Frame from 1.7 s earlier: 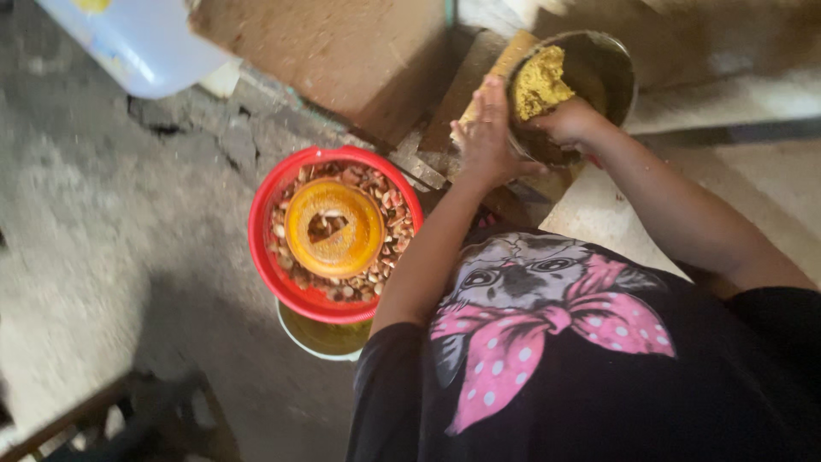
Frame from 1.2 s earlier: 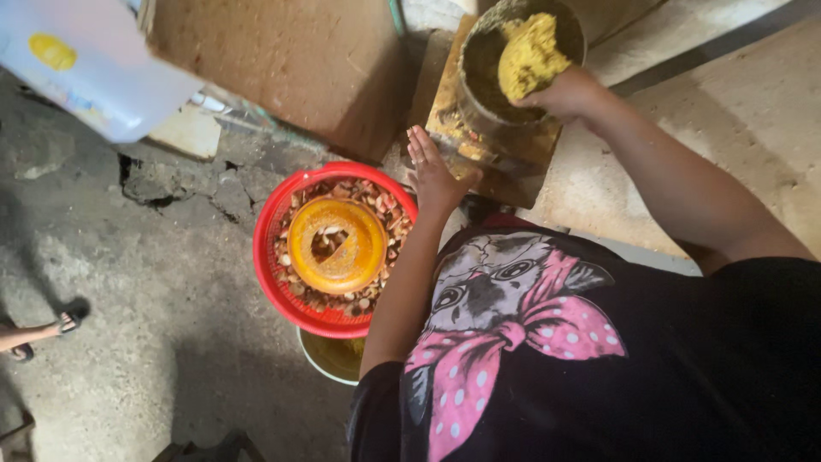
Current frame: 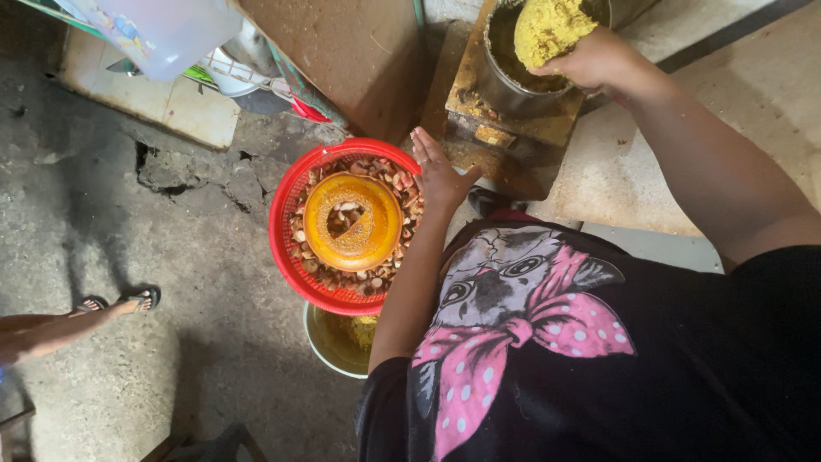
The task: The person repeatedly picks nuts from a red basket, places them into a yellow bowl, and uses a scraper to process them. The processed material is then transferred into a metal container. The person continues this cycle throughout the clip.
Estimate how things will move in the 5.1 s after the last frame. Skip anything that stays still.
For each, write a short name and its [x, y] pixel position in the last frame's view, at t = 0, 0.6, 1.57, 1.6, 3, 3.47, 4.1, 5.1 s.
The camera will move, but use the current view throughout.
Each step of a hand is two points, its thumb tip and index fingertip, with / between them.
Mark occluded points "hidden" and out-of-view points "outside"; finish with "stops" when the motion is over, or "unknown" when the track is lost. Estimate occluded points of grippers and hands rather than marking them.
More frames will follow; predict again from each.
red plastic scoop spatula: [564, 51] [572, 53] [585, 65] [585, 64] [350, 255] [321, 283] [651, 14] [594, 23]
clump of yellow ground paste: [550, 28] [559, 28] [572, 43] [572, 43] [325, 266] [320, 342] hidden hidden
left hand: [483, 170]/[416, 128] [502, 144]/[448, 98] [522, 163]/[509, 121] [522, 163]/[509, 121] [266, 332]/[254, 323] [277, 358]/[270, 352] [386, 164]/[366, 147] [545, 117]/[496, 60]
right hand: [537, 73]/[532, 52] [544, 83]/[546, 58] [556, 97]/[558, 74] [556, 97]/[559, 73] [365, 269]/[354, 251] [339, 294]/[325, 287] [609, 4]/[611, 21] [581, 62]/[586, 64]

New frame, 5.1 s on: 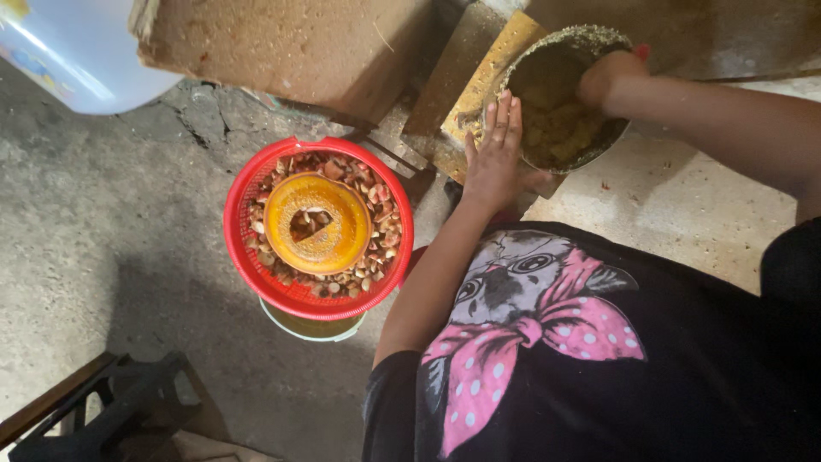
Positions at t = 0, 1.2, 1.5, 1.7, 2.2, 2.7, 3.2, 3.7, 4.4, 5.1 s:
red plastic scoop spatula: [629, 58] [573, 117] [559, 131] [583, 116] [626, 102] [468, 159] [268, 267] [382, 216] [551, 134] [691, 66]
clump of yellow ground paste: hidden [526, 127] [537, 124] [563, 110] [597, 98] [443, 163] [275, 300] hidden hidden hidden
left hand: [545, 176]/[513, 99] [554, 181]/[490, 100] [554, 190]/[496, 103] [554, 191]/[498, 106] [533, 172]/[492, 115] [396, 218]/[355, 201] [265, 353]/[246, 352] [283, 276]/[271, 264] [548, 190]/[516, 116] [598, 182]/[560, 85]
right hand: [600, 97]/[604, 98] [533, 136]/[539, 139] [554, 126]/[554, 126] [596, 125]/[590, 116] [652, 112]/[635, 95] [487, 161]/[481, 144] [293, 272]/[275, 255] [403, 236]/[381, 204] [662, 94]/[663, 89] [634, 104]/[635, 98]

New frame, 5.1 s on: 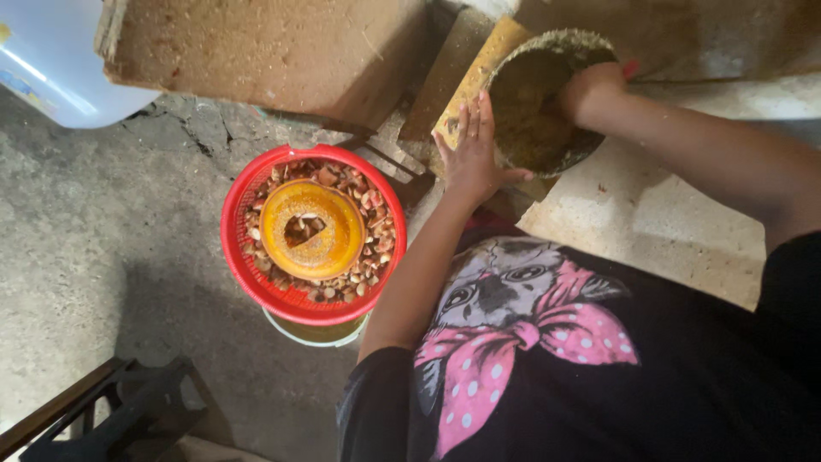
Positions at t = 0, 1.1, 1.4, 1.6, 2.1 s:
red plastic scoop spatula: [621, 73] [589, 135] hidden hidden hidden
right hand: [573, 112]/[575, 106] [534, 151]/[520, 143] [511, 168]/[499, 158] [501, 165]/[493, 156] [508, 130]/[504, 129]

